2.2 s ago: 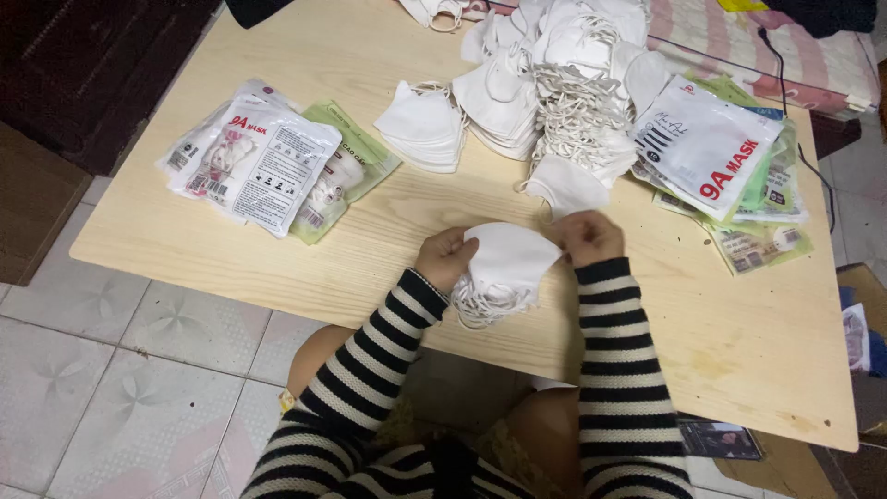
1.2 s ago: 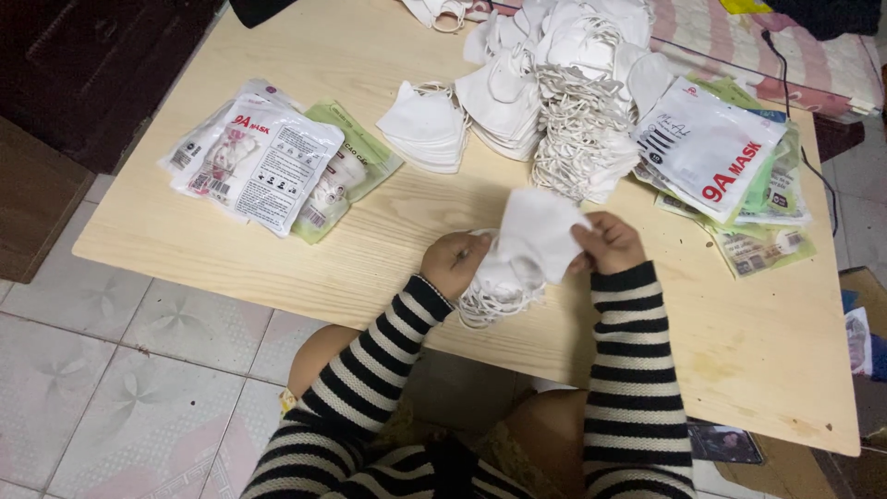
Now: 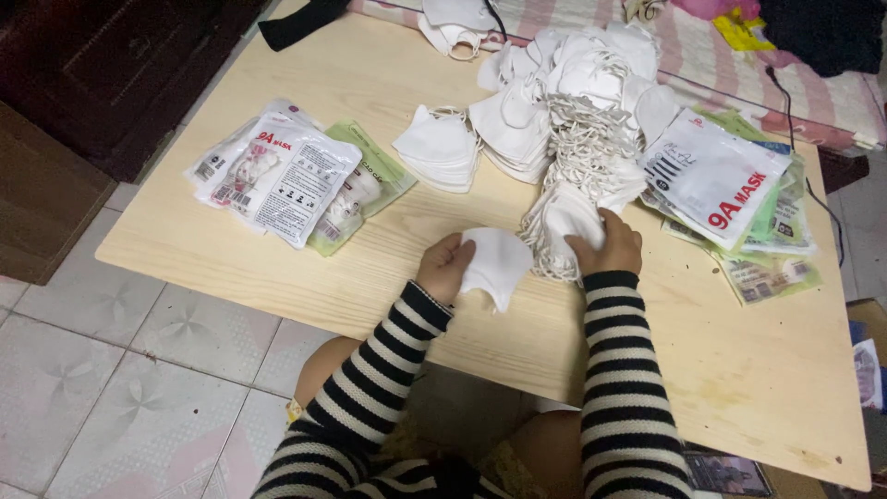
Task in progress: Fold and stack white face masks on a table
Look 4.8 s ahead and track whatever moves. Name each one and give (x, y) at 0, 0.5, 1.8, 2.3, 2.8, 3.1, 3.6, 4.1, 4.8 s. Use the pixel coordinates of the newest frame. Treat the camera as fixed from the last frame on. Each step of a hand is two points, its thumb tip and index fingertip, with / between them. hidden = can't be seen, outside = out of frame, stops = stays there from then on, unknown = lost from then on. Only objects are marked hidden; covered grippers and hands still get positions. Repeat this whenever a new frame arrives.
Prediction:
white face mask: hidden (570, 232) (570, 244) (570, 239) (556, 265) (512, 288) (504, 289) (513, 289) (500, 280)
white face mask: hidden hidden hidden hidden hidden (580, 236) (580, 236) (580, 236) (570, 251)
left hand: (472, 240)/(480, 238) (475, 244)/(482, 241) (477, 246)/(485, 243) (478, 245)/(486, 243) (466, 240)/(474, 235) (479, 245)/(491, 244) (490, 256)/(501, 251) (487, 255)/(498, 252) (478, 249)/(485, 238)
right hand: (569, 239)/(600, 210) (583, 232)/(605, 205) (596, 236)/(604, 236) (575, 246)/(593, 232) (578, 248)/(592, 232) (526, 271)/(534, 253) (506, 270)/(517, 254) (565, 254)/(593, 228) (613, 230)/(614, 230)

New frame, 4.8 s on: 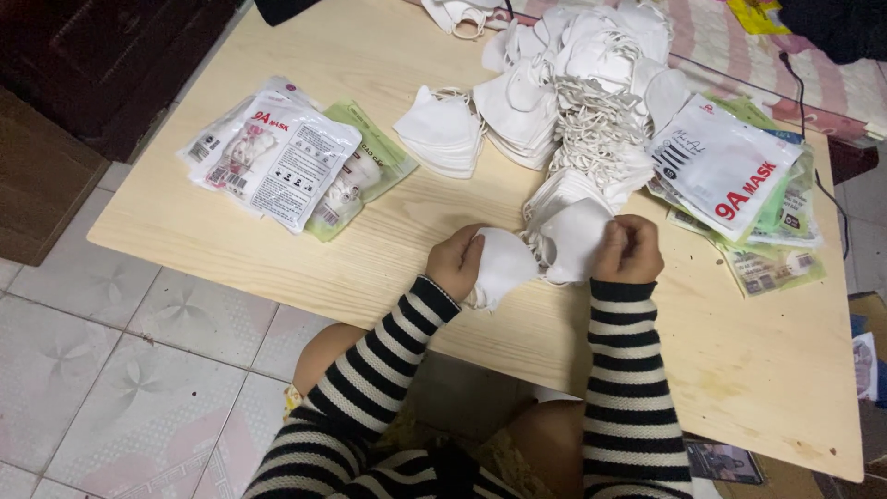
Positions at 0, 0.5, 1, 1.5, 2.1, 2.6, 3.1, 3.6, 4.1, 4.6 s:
white face mask: (574, 238) (506, 275) (501, 277) (509, 272) (507, 272) (506, 272) (502, 272) hidden hidden hidden
white face mask: hidden (577, 221) (577, 221) (577, 221) (577, 221) (577, 221) (572, 237) (513, 273) (504, 274) (500, 276)
left hand: (479, 235)/(486, 224) (482, 233)/(493, 228) (492, 240)/(502, 234) (490, 239)/(498, 233) (488, 238)/(496, 233) (489, 241)/(497, 234) (483, 236)/(491, 229) (485, 236)/(494, 232) (488, 236)/(496, 236) (493, 242)/(500, 236)
right hand: (619, 217)/(619, 217) (522, 241)/(529, 234) (510, 242)/(519, 237) (568, 237)/(594, 214) (572, 242)/(599, 220) (571, 240)/(597, 221) (591, 229)/(606, 222) (525, 254)/(535, 241) (513, 255)/(522, 243) (509, 252)/(521, 240)

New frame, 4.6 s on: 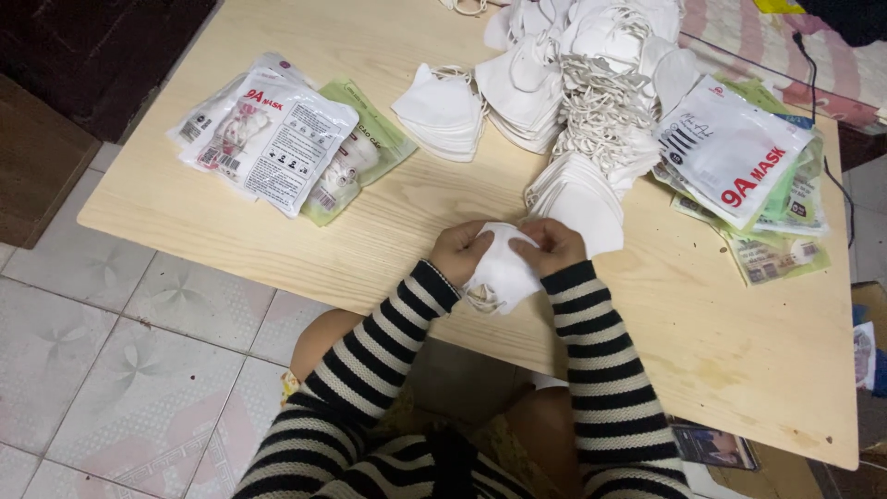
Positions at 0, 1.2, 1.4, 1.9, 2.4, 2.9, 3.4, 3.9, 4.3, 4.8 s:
white face mask: (585, 209) (573, 214) (570, 219) (541, 263) (509, 262) (510, 253) (504, 264) (513, 265) (511, 266) (503, 264)
white face mask: hidden hidden hidden hidden (577, 206) (577, 206) (577, 206) (577, 206) (577, 206) (569, 232)
right hand: (510, 239)/(523, 227) (581, 222)/(600, 215) (587, 217)/(595, 213) (563, 238)/(577, 216) (523, 237)/(531, 227) (538, 223)/(544, 215) (520, 236)/(525, 230) (582, 226)/(602, 209) (589, 224)/(603, 208) (594, 224)/(602, 216)

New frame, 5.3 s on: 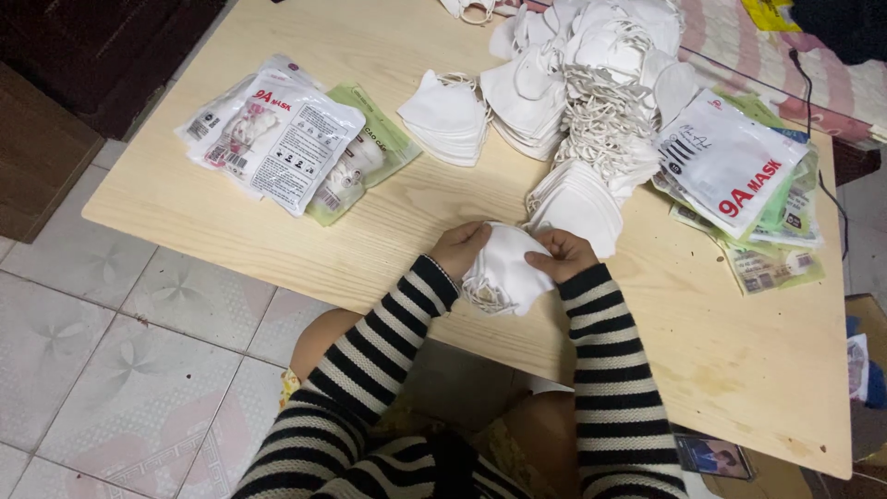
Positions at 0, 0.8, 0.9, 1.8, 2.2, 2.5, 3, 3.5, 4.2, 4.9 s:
white face mask: (583, 213) (583, 213) (583, 213) (569, 219) (556, 244) (513, 262) (508, 267) (516, 269) stops
left hand: (494, 227)/(497, 225) (497, 236)/(501, 222) (496, 236)/(500, 222) (499, 238)/(502, 224) (495, 232)/(496, 221) (493, 228)/(495, 223) (499, 239)/(498, 225) (487, 240)/(508, 233) (494, 246)/(506, 234) (493, 246)/(507, 235)
right hand: (525, 254)/(532, 246) (565, 237)/(598, 212) (565, 236)/(599, 214) (582, 228)/(596, 224) (576, 228)/(589, 220) (534, 247)/(543, 243) (518, 250)/(530, 247) (569, 234)/(599, 216) stops

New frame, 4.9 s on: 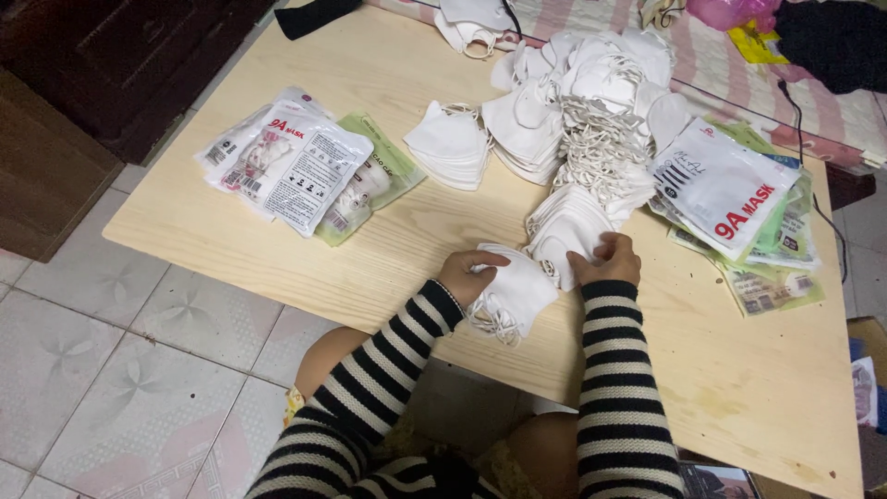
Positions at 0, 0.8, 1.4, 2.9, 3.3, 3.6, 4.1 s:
white face mask: (574, 234) (515, 286) (513, 283) hidden hidden hidden hidden
white face mask: hidden (577, 232) (577, 232) (539, 280) (536, 289) (535, 289) (529, 287)
left hand: (494, 267)/(508, 256) (511, 250)/(507, 254) (501, 252)/(503, 250) (507, 249)/(514, 247) (508, 255)/(514, 258) (512, 255)/(517, 257) (504, 253)/(509, 256)
right hand: (570, 256)/(603, 240) (530, 272)/(538, 260) (573, 249)/(600, 232) (587, 245)/(602, 235) (587, 246)/(608, 235) (585, 244)/(599, 237) (605, 236)/(616, 236)

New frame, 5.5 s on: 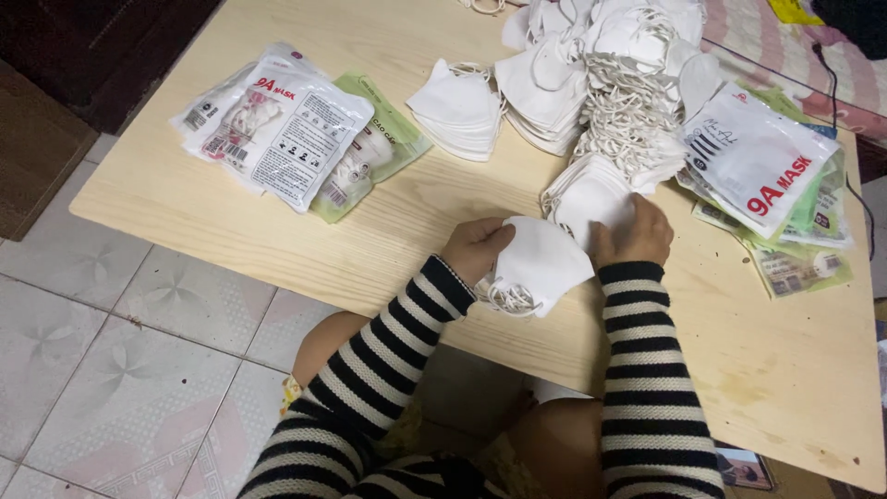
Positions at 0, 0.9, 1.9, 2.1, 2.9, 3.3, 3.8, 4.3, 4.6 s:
white face mask: (589, 205) (589, 205) (580, 221) (588, 218) (531, 263) (538, 267) (530, 273) (517, 274) hidden
white face mask: hidden hidden hidden hidden (593, 205) (593, 205) (587, 210) (583, 243) (543, 272)
left hand: (512, 223)/(517, 226) (511, 226)/(515, 229) (513, 229)/(518, 231) (510, 230)/(515, 233) (517, 227)/(521, 229) (516, 234)/(514, 227) (505, 244)/(525, 231) (510, 219)/(512, 239) (507, 224)/(509, 243)
right hand: (601, 223)/(635, 193) (629, 214)/(635, 206) (595, 226)/(610, 220) (623, 212)/(631, 211) (546, 240)/(550, 236) (597, 227)/(642, 197) (609, 225)/(626, 216) (607, 223)/(616, 216) (572, 238)/(580, 232)

